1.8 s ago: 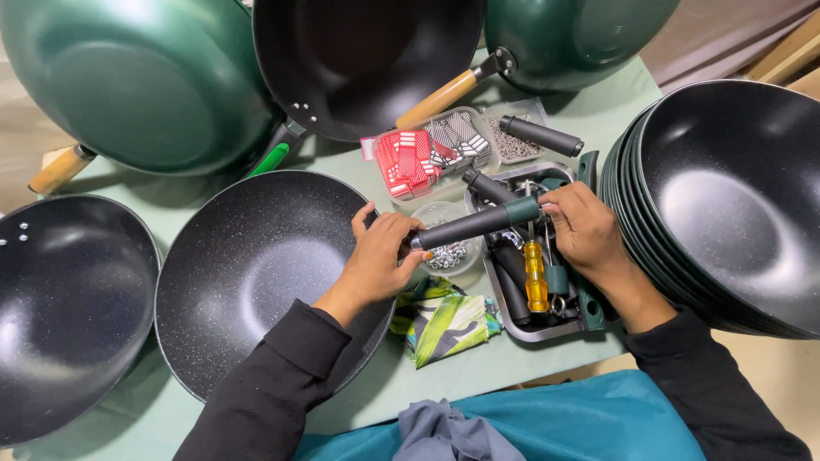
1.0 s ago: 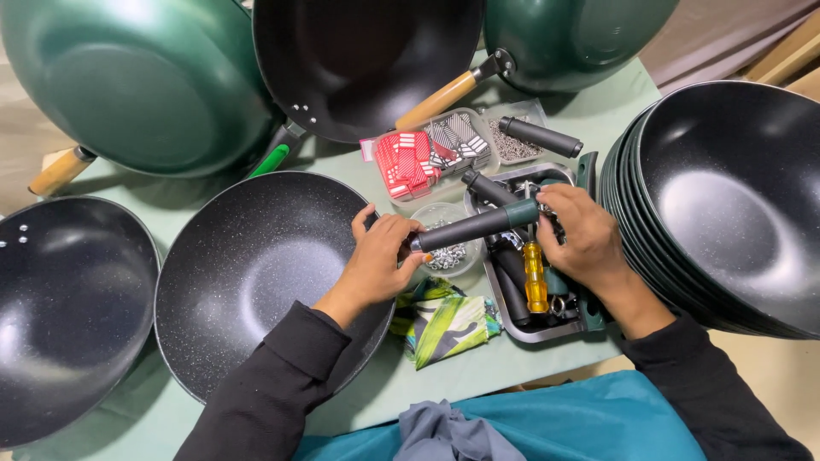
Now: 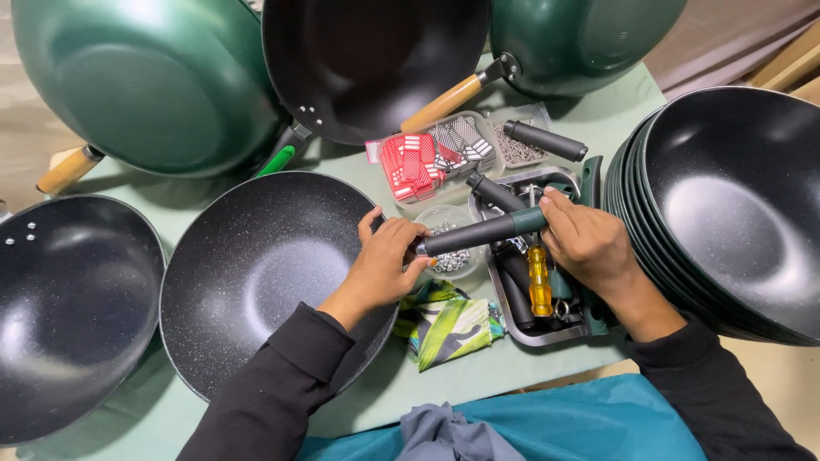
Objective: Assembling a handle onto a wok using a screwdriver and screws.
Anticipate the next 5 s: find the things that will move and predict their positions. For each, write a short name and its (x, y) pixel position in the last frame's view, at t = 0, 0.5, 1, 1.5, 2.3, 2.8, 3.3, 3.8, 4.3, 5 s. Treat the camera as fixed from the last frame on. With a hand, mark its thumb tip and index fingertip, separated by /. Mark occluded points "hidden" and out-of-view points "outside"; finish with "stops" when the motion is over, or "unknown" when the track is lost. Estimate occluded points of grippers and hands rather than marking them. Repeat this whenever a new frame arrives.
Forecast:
red and white striped tag: hidden hidden hidden hidden hidden (430, 160) (411, 193) (399, 238) (399, 254) (391, 315)
small metal ball chain: hidden hidden hidden hidden hidden hidden hidden hidden (413, 236) (397, 274)
left hand: (432, 261)/(425, 238) (432, 263)/(425, 239) (427, 226)/(421, 207) (457, 164)/(456, 154) (439, 164)/(440, 163) (435, 157)/(432, 149) (394, 172)/(405, 163) (414, 239)/(410, 226) (398, 247)/(401, 245) (390, 275)/(402, 290)
right hand: (554, 214)/(549, 203) (560, 227)/(537, 204) (504, 117)/(499, 114) (504, 140)/(500, 141) (511, 142)/(508, 143) (512, 113)/(515, 115) (482, 79)/(481, 77) (414, 222)/(414, 220) (424, 239)/(418, 235) (395, 290)/(390, 269)

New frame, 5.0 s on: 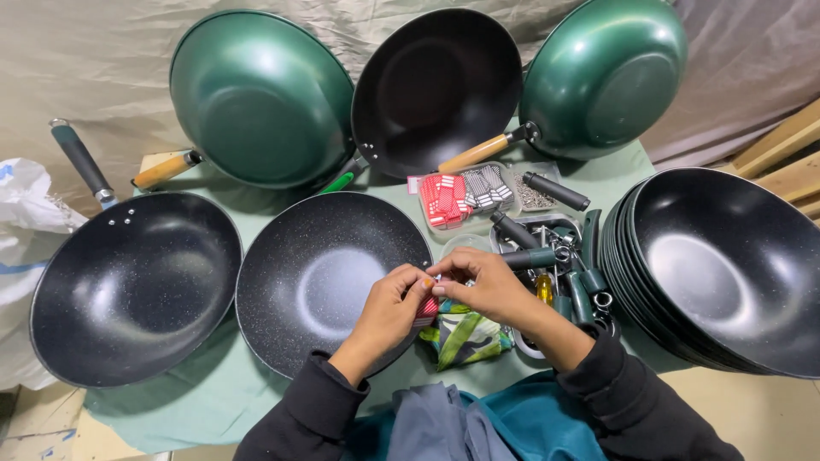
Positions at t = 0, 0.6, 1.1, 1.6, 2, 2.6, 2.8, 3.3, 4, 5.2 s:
red and white striped tag: (427, 310) (431, 279) (435, 293) (435, 292) (429, 291) (435, 293) (436, 294) (451, 310) (519, 302) hidden
small metal ball chain: (434, 278) (451, 265) (441, 262) (442, 265) hidden hidden hidden hidden hidden hidden
left hand: (429, 277)/(437, 291) (435, 285)/(427, 254) (439, 286)/(432, 260) (438, 281)/(440, 265) (425, 280)/(425, 270) (429, 285)/(438, 277) (437, 292)/(445, 278) (449, 307)/(458, 293) (517, 294)/(526, 286) (533, 280)/(547, 280)
right hand: (432, 290)/(429, 274) (457, 259)/(453, 258) (446, 265)/(440, 264) (453, 263)/(442, 260) (544, 216)/(531, 212) (567, 248)/(557, 251) (560, 253)/(552, 258) (560, 270)/(555, 279) (565, 271)/(564, 272) (568, 280)/(561, 283)

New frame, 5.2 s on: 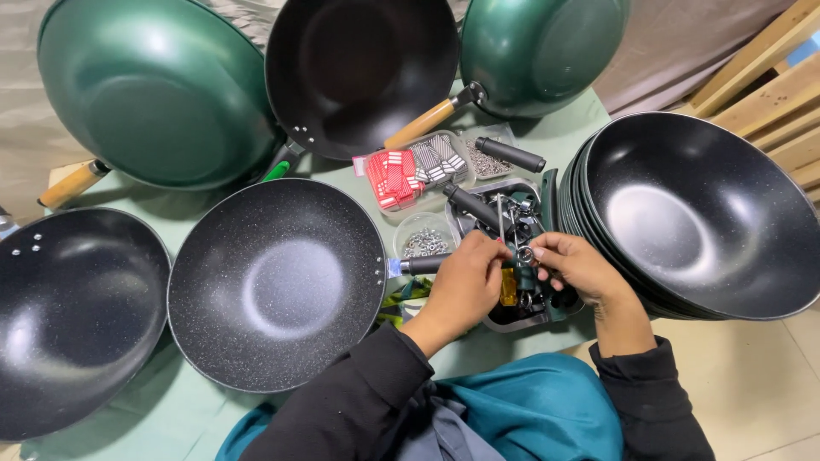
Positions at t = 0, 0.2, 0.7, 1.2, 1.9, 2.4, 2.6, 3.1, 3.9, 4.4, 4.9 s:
left hand: (494, 259)/(509, 257) (498, 258)/(510, 254) (513, 258)/(514, 254) (519, 248)/(517, 253) (518, 252)/(514, 254) (517, 255)/(514, 252) (515, 254)/(512, 253) (514, 247)/(512, 246) (521, 263)/(523, 257) (524, 266)/(524, 259) (527, 255)/(519, 257)
right hand: (535, 251)/(528, 255) (536, 252)/(528, 255) (526, 253)/(526, 258) (526, 249)/(524, 256) (542, 251)/(534, 240) (530, 247)/(528, 231) (536, 237)/(531, 226) (520, 253)/(520, 246) (533, 262)/(525, 266) (531, 259)/(526, 266) (542, 259)/(526, 253)

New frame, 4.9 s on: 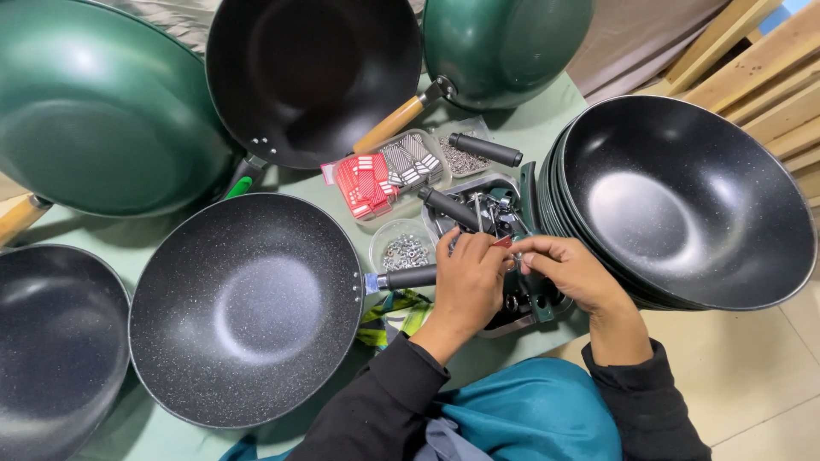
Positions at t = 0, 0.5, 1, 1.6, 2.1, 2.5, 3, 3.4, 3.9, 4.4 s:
red and white striped tag: (504, 242) (498, 238) (496, 239) (495, 237) (491, 234) (487, 233) (484, 238) (497, 246) stops
left hand: (510, 256)/(502, 259) (506, 255)/(498, 256) (503, 255)/(497, 256) (503, 254)/(497, 259) (500, 251)/(495, 255) (499, 250)/(494, 252) (485, 239)/(491, 225) (499, 251)/(505, 235) (499, 249)/(506, 236) (499, 247)/(496, 241)
right hand: (527, 257)/(510, 252) (532, 261)/(512, 239) (517, 257)/(511, 237) (518, 244)/(518, 237) (520, 244)/(513, 236) (501, 257)/(500, 246) (504, 247)/(503, 242) (507, 245)/(501, 246) stops

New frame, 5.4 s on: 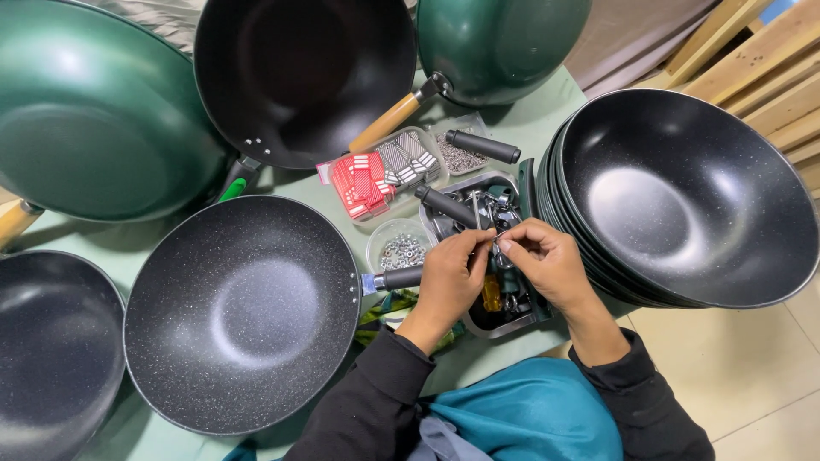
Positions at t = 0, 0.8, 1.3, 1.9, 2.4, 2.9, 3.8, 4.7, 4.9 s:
left hand: (487, 241)/(495, 235) (498, 245)/(502, 244) (487, 241)/(502, 241) (487, 242)/(497, 236) (491, 248)/(501, 239) (495, 249)/(503, 241) (486, 250)/(497, 239) (498, 249)/(506, 242) (502, 251)/(510, 244)
right hand: (502, 243)/(500, 241) (504, 244)/(504, 242) (503, 246)/(501, 243) (503, 245)/(499, 240) (508, 241)/(500, 235) (510, 248)/(503, 245) (523, 244)/(520, 236) (507, 254)/(503, 251) (510, 247)/(504, 247)

